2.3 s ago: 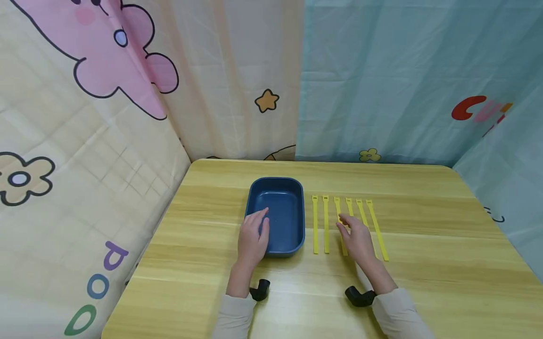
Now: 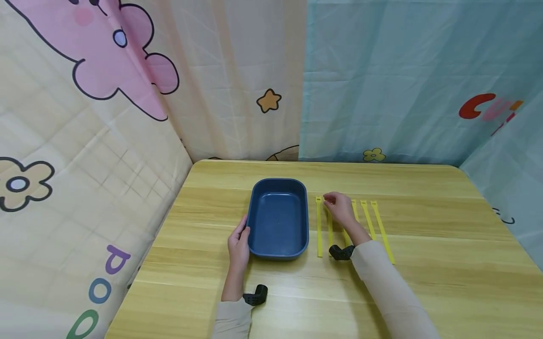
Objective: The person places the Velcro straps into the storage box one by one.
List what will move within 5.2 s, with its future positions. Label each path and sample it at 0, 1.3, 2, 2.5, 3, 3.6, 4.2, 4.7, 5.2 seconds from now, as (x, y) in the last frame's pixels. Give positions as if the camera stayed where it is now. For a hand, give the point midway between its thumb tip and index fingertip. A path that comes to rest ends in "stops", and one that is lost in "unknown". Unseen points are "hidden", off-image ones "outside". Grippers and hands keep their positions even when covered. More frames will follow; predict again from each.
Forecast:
yellow Velcro strap: (319, 227) (319, 227) (319, 226) (319, 223) (321, 217) (321, 205) (308, 199) (293, 210) (278, 215)
right hand: (323, 199) (317, 199) (320, 192) (320, 186) (321, 182) (323, 170) (312, 165) (295, 177) (281, 184)

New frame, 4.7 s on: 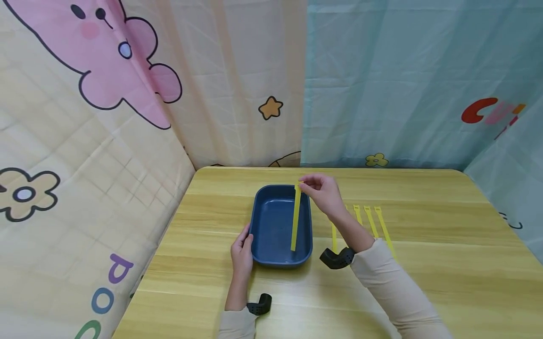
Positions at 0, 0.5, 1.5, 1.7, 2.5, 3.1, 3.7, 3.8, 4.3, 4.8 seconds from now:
yellow Velcro strap: (296, 218) (281, 222) (266, 226) (266, 227) (265, 229) stops
right hand: (298, 183) (284, 191) (269, 194) (269, 195) (268, 201) (268, 205) (269, 205) (269, 205) (270, 205) (280, 194)

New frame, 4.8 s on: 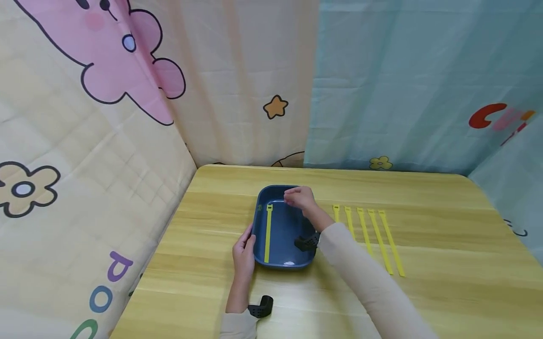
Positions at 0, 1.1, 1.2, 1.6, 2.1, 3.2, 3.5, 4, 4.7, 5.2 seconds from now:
yellow Velcro strap: (337, 218) (337, 218) (337, 218) (337, 218) (337, 218) (338, 235) (338, 234) (338, 235) (339, 231) (339, 227)
right hand: (283, 195) (319, 186) (322, 188) (332, 191) (339, 198) (335, 208) (334, 208) (335, 207) (336, 201) (337, 197)

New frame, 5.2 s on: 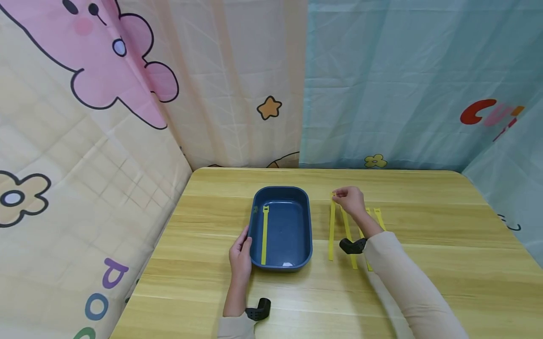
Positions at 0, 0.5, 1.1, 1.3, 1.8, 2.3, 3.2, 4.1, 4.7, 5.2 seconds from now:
yellow Velcro strap: (332, 228) (331, 225) (329, 217) (331, 214) (333, 208) (333, 203) (318, 199) (294, 218) (278, 233) (276, 235)
right hand: (333, 196) (331, 193) (331, 185) (333, 183) (336, 177) (336, 172) (320, 168) (295, 187) (279, 203) (277, 208)

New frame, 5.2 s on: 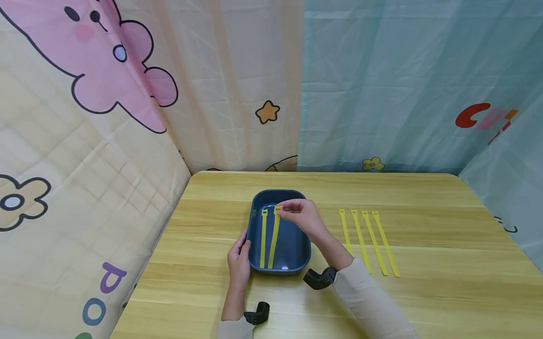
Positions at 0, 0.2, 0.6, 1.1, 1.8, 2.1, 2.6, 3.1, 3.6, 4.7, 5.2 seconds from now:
right hand: (275, 211) (275, 211) (275, 209) (275, 206) (273, 211) (273, 212) (272, 212) (274, 210) (274, 203) (307, 190) (325, 193)

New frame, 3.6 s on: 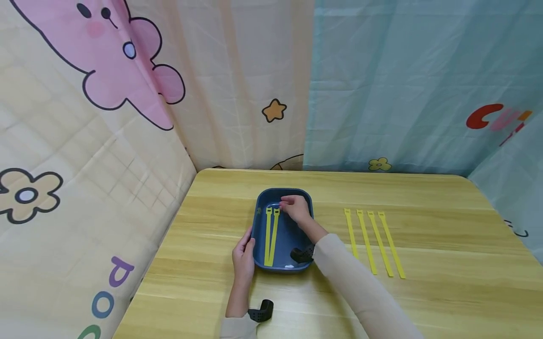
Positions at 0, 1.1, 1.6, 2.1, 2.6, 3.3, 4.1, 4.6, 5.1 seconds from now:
right hand: (279, 201) (313, 189) (330, 192) (342, 196) (349, 204) (346, 210) (346, 211) (346, 212) (345, 202)

